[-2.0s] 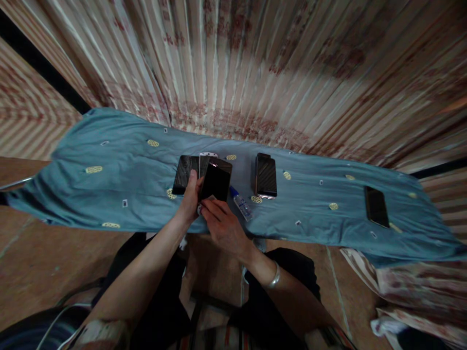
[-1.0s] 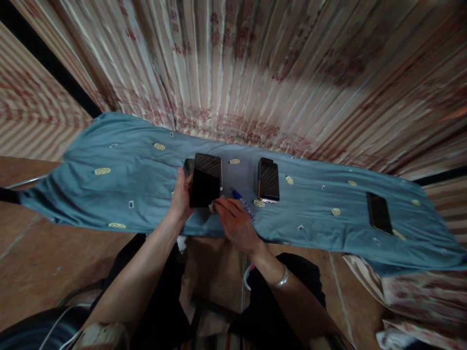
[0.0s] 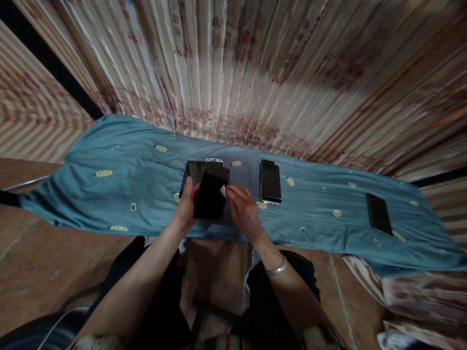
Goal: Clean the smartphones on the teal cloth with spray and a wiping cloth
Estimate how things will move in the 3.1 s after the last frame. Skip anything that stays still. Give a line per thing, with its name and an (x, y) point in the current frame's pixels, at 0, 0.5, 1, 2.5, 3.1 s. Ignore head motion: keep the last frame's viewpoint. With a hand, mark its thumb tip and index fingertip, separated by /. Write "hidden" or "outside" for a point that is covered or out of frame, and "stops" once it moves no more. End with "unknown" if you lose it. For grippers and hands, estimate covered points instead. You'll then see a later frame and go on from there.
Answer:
black smartphone: (212, 192) (216, 199) (218, 202) (218, 209) (216, 211)
small white wiping cloth: (223, 191) (233, 181) (230, 180) (223, 181) (218, 183)
left hand: (192, 174)/(215, 178) (199, 178)/(220, 184) (203, 181)/(221, 188) (210, 187)/(226, 196) (209, 187)/(223, 197)
right hand: (232, 196)/(220, 190) (239, 186)/(229, 180) (238, 185)/(227, 179) (231, 188)/(221, 179) (228, 190)/(217, 181)

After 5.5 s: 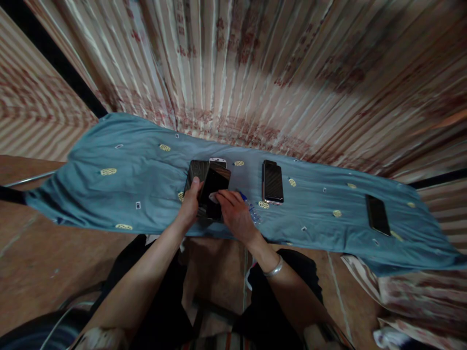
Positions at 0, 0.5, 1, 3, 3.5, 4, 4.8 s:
black smartphone: (215, 192) (222, 202) (221, 208) hidden (213, 199) (214, 202) (216, 207)
small white wiping cloth: (213, 196) (215, 189) (220, 184) (211, 191) (221, 177) (205, 191) (220, 177)
left hand: (199, 174)/(217, 182) (212, 184)/(223, 194) (216, 188)/(226, 198) unknown
right hand: (221, 204)/(211, 196) (223, 196)/(214, 188) (228, 192)/(218, 182) (220, 199)/(209, 189) (227, 185)/(218, 175) (212, 199)/(201, 189) (228, 186)/(218, 174)

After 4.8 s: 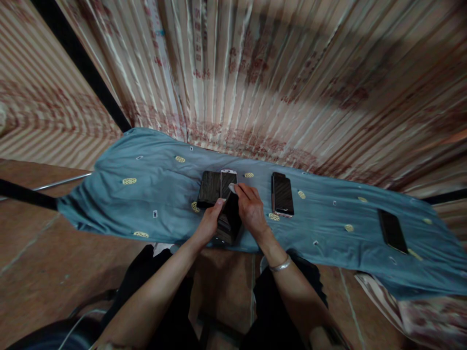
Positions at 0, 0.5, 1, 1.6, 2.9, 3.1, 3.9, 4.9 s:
black smartphone: (229, 217) (227, 217) (229, 212) (225, 205) (230, 209) (230, 217) (230, 211) (221, 200)
small white wiping cloth: (233, 188) (225, 194) (223, 198) (214, 205) (221, 204) (227, 196) (239, 186) (230, 201)
left hand: (223, 197)/(234, 205) (220, 197)/(231, 204) (216, 193)/(231, 200) (210, 190)/(228, 198) (219, 194)/(231, 199) (223, 197)/(235, 205) (221, 194)/(235, 204) (203, 184)/(221, 185)
right hand: (241, 196)/(232, 185) (235, 202)/(224, 191) (235, 204)/(222, 194) (223, 216)/(212, 205) (229, 212)/(218, 202) (236, 203)/(226, 195) (246, 194)/(237, 185) (237, 210)/(226, 199)

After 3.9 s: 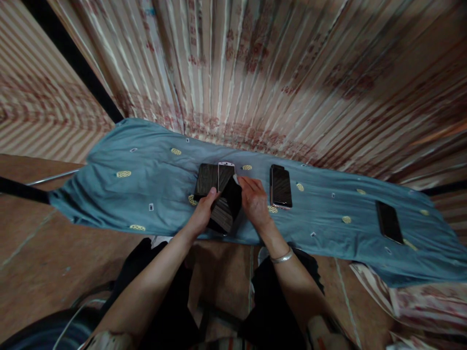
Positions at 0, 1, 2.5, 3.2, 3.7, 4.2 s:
black smartphone: (227, 204) (218, 192) (231, 206) (228, 195) (223, 189) (222, 190)
small white wiping cloth: (236, 179) (227, 194) (235, 181) (215, 211) (216, 219) (233, 208)
left hand: (218, 186)/(232, 197) (199, 177)/(218, 178) (220, 184)/(239, 193) (212, 179)/(231, 191) (202, 176)/(229, 182) (198, 176)/(225, 177)
right hand: (243, 187)/(234, 177) (234, 203)/(223, 192) (243, 190)/(232, 178) (224, 214)/(210, 210) (224, 221)/(214, 221) (241, 211)/(230, 209)

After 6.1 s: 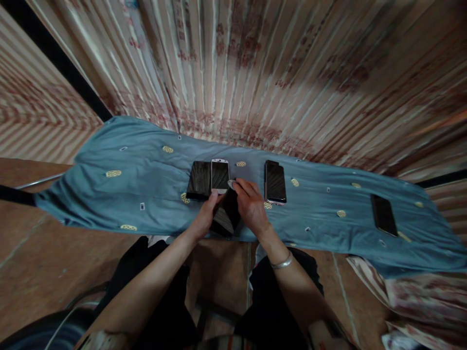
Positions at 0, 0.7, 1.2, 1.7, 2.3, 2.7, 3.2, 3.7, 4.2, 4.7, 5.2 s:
black smartphone: (227, 210) (223, 200) (219, 193) (215, 191) (215, 187) (213, 185) (218, 190) (220, 191) (223, 193) (226, 199) (227, 204)
small white wiping cloth: (231, 184) (227, 189) (221, 195) (216, 200) (208, 209) (210, 208) (206, 211) (208, 207) (211, 201) (217, 195) (219, 192)
left hand: (218, 189)/(236, 196) (205, 178)/(229, 184) (199, 174)/(225, 180) (191, 172)/(219, 176) (193, 172)/(218, 177) (188, 174)/(214, 174) (196, 175)/(221, 177) (201, 175)/(224, 181) (206, 177)/(226, 186) (213, 180)/(227, 191) unknown
right hand: (240, 193)/(228, 183) (236, 198)/(225, 187) (232, 202)/(220, 193) (226, 208)/(214, 199) (217, 219)/(206, 209) (219, 219)/(208, 209) (213, 219)/(204, 210) (215, 216)/(206, 206) (218, 211)/(209, 200) (223, 206)/(214, 195) (223, 205)/(215, 194)

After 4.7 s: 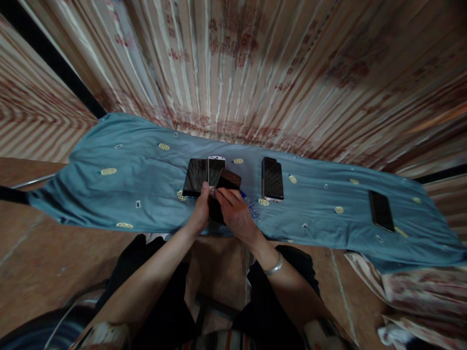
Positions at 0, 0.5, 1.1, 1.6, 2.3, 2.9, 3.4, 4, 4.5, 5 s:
black smartphone: (223, 196) (224, 201) (225, 207) (227, 204) (220, 195) (213, 188) (213, 189) (217, 191) (214, 185) (213, 185)
small white wiping cloth: (214, 193) (215, 189) (227, 184) (233, 172) (239, 174) (225, 190) (223, 190) (207, 194) (203, 212) (215, 208)
right hand: (219, 203)/(211, 192) (220, 202)/(212, 191) (230, 191)/(222, 184) (241, 180)/(230, 173) (242, 182)/(234, 175) (231, 199)/(220, 190) (230, 200)/(219, 192) (215, 199)/(205, 195) (211, 219)/(200, 215) (223, 215)/(213, 208)

